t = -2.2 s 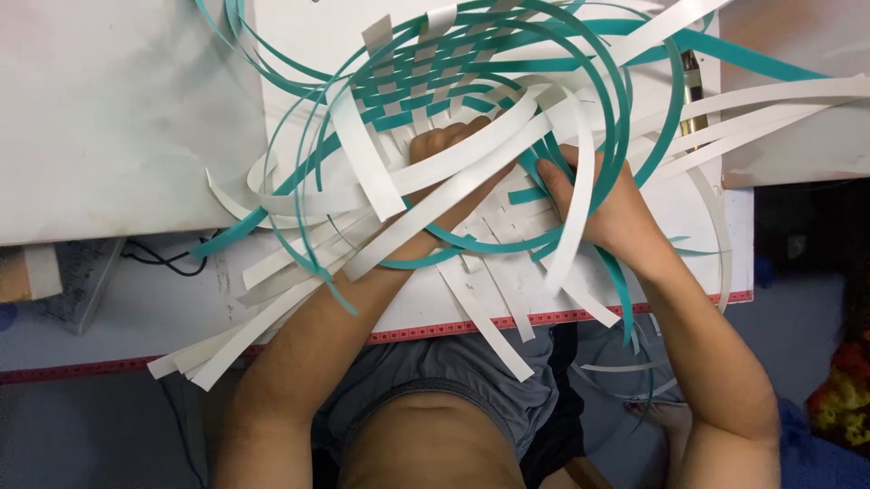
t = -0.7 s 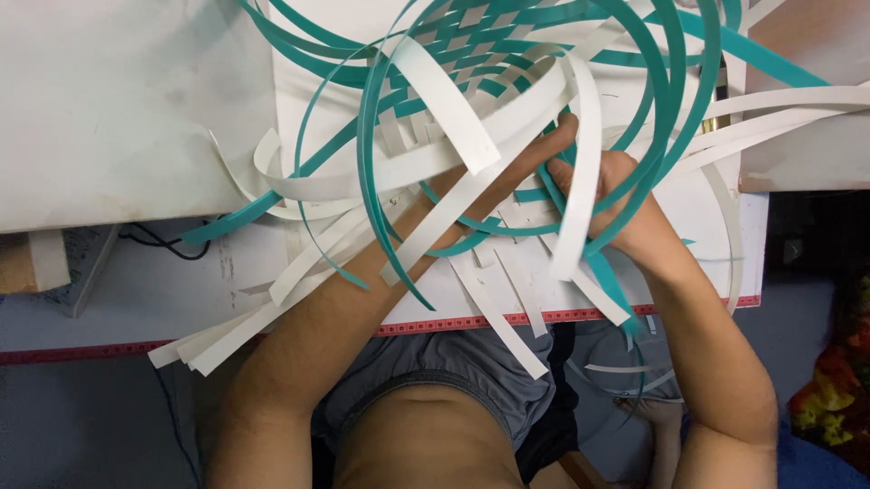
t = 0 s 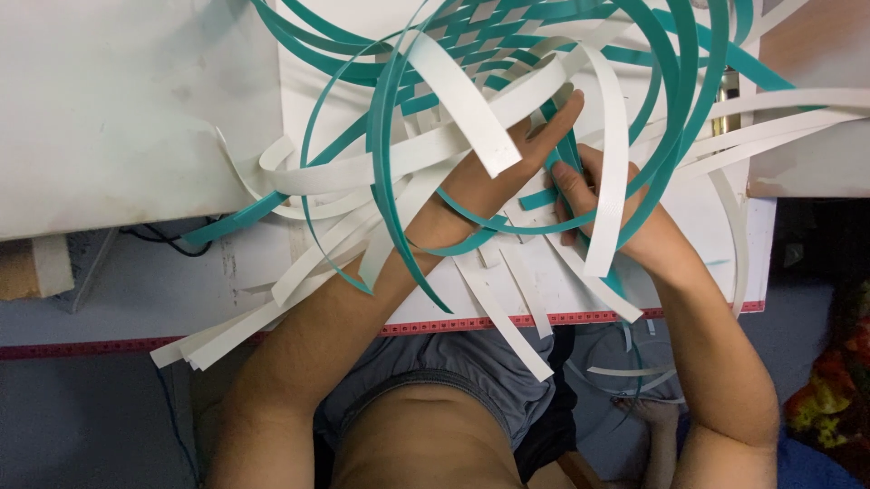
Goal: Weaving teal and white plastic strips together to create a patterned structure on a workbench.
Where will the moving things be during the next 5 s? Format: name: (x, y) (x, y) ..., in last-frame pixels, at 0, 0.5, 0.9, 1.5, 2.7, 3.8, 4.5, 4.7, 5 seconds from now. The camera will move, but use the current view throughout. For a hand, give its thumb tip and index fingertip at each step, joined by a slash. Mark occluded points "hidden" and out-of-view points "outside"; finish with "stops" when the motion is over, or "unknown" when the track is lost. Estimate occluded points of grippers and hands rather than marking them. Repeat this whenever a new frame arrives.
left hand: (533, 128)/(581, 102) (530, 130)/(579, 103) (526, 129)/(568, 100) (529, 129)/(567, 97) (526, 130)/(538, 122) (537, 163)/(535, 179) (564, 224)/(540, 241) (562, 215)/(536, 233) (548, 161)/(550, 165)
right hand: (552, 163)/(560, 192) (571, 157)/(599, 192) (573, 111)/(567, 115) (560, 112)/(556, 131) (534, 68)/(567, 104) (531, 68)/(536, 85) (513, 65)/(513, 77) (507, 62)/(516, 80) (509, 62)/(529, 90)

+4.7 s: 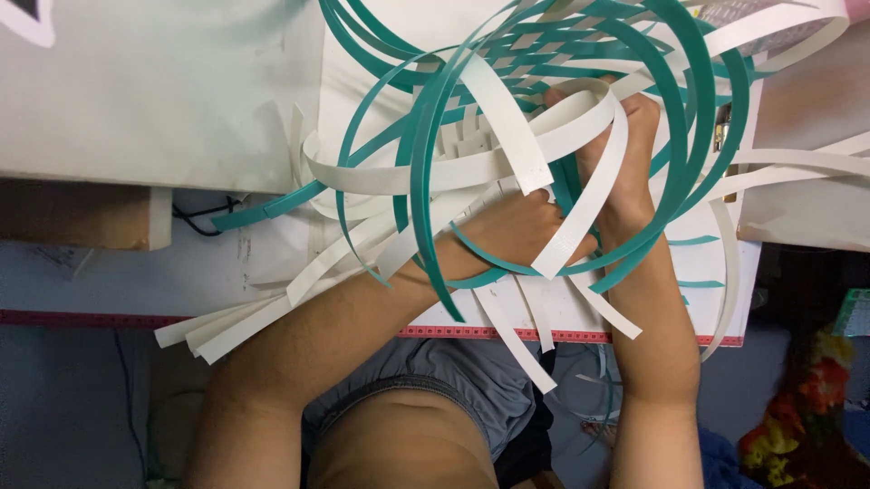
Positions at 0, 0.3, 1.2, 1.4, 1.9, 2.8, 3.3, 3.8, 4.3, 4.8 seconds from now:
teal and white woven plastic strip basket: (519, 136) (523, 134) (521, 136) (520, 136) (513, 140) (503, 141) (499, 132) (494, 136) stops
left hand: (576, 236)/(549, 251) (571, 184)/(571, 188) (558, 160)/(546, 161) (557, 156)/(551, 148) (555, 158)/(545, 169) (541, 167)/(540, 170) (462, 209)/(469, 213) (449, 220)/(432, 195) (461, 227)/(453, 229) (486, 265)/(488, 250)
right hand: (547, 87)/(553, 105) (548, 88)/(564, 116) (550, 89)/(573, 130) (550, 91)/(564, 122) (540, 96)/(546, 94) (542, 103)/(553, 116) (553, 117)/(542, 110) (549, 107)/(542, 110) (546, 103)/(545, 114) (540, 102)/(544, 117)

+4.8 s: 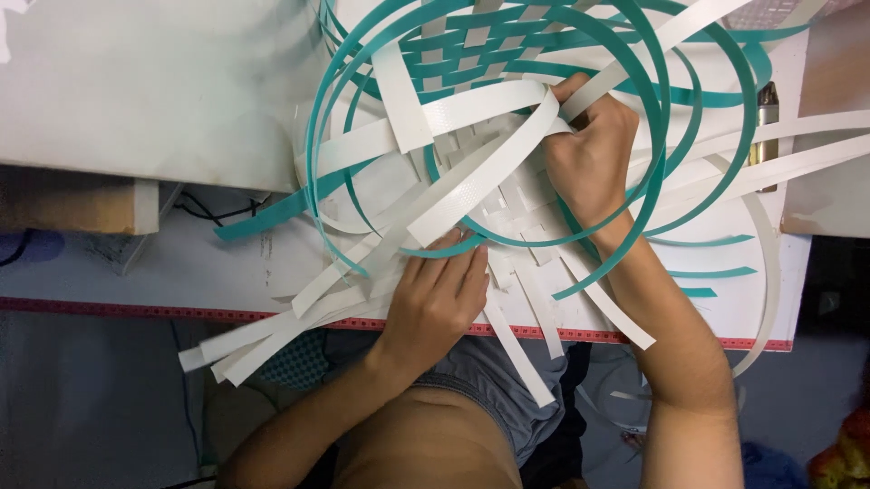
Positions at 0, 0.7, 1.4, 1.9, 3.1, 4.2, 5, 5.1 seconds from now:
teal and white woven plastic strip basket: (489, 136) (488, 134) (593, 123) (601, 109) (579, 120) (556, 118) stops
left hand: (484, 264)/(485, 249) (388, 221)/(397, 188) (538, 73)/(533, 65) (562, 92)/(568, 78) (594, 186)/(639, 166) (591, 120)/(646, 66) (598, 128)/(633, 83) (592, 122)/(632, 65)
right hand: (537, 98)/(542, 112) (546, 109)/(538, 117) (652, 124)/(662, 145) (662, 102)/(672, 128) (650, 99)/(657, 124) (667, 143)/(662, 143) (657, 105)/(673, 145) (656, 110)/(658, 139)

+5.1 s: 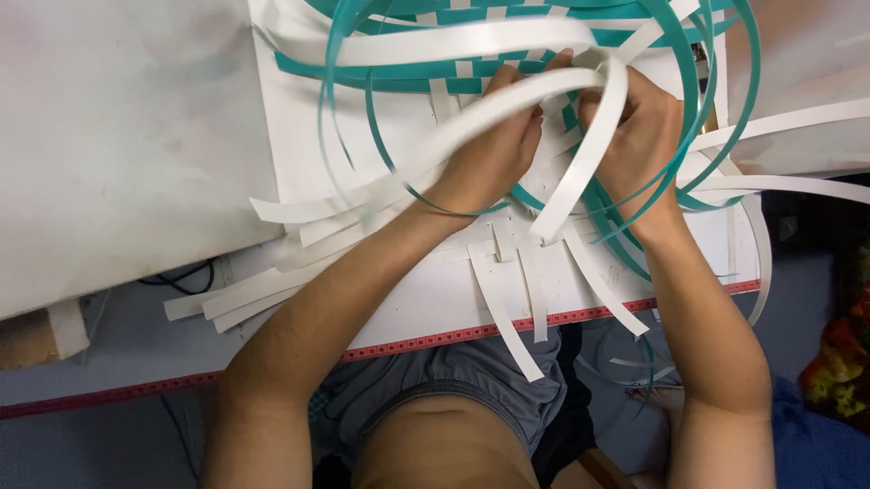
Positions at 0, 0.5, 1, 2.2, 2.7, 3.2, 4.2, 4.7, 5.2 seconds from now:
teal and white woven plastic strip basket: (499, 109) (504, 106) (502, 105) (493, 105) (488, 103) stops
left hand: (535, 111)/(561, 52) (538, 109)/(565, 51) (542, 77)/(562, 42) (537, 59)/(565, 64) (550, 67)/(569, 77) (551, 84)/(572, 72) (565, 68)/(536, 86) (555, 89)/(539, 85) (532, 98)/(516, 120)
right hand: (593, 91)/(600, 119) (581, 75)/(595, 111) (581, 90)/(581, 117) (579, 86)/(596, 124) (580, 93)/(579, 120) (570, 94)/(570, 121) (579, 100)/(610, 127) (523, 104)/(553, 132) (560, 80)/(581, 120)

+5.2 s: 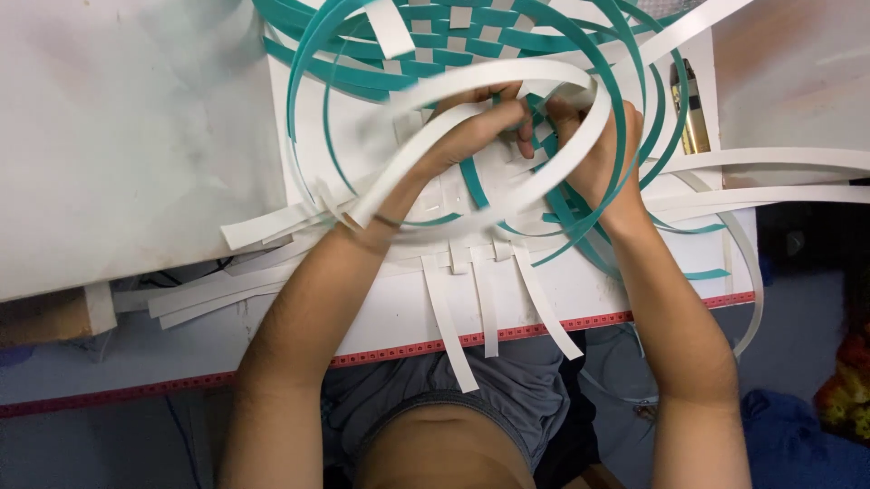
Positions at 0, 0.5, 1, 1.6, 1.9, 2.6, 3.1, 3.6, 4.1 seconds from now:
left hand: (525, 114)/(510, 134) (508, 131)/(528, 127) (547, 108)/(560, 47) (560, 86)/(577, 91) (550, 137)/(559, 99) (533, 67)/(543, 57) (535, 59)/(543, 62) (543, 73)/(511, 104) (512, 119)/(512, 55)
right hand: (554, 98)/(575, 135) (569, 97)/(591, 131) (554, 112)/(584, 133) (574, 105)/(588, 122) (585, 108)/(589, 109) (554, 122)/(550, 141) (536, 137)/(545, 85) (540, 126)/(529, 138) (526, 121)/(538, 102)

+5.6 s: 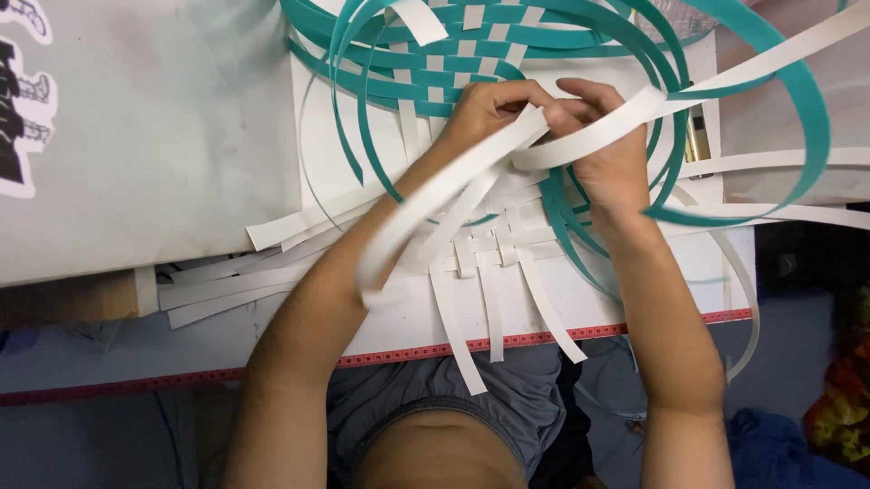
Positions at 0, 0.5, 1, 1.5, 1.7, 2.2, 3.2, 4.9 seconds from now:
left hand: (556, 113)/(562, 118) (547, 118)/(559, 112) (552, 113)/(558, 114) (551, 97)/(572, 106) (549, 94)/(557, 96) (551, 94)/(539, 110) (559, 96)/(547, 110) (564, 89)/(557, 99)
right hand: (546, 108)/(558, 84) (516, 150)/(557, 72) (516, 124)/(552, 74) (523, 175)/(528, 116) (518, 195)/(549, 83) (569, 121)/(565, 75) (587, 147)/(579, 106) (594, 177)/(577, 145)

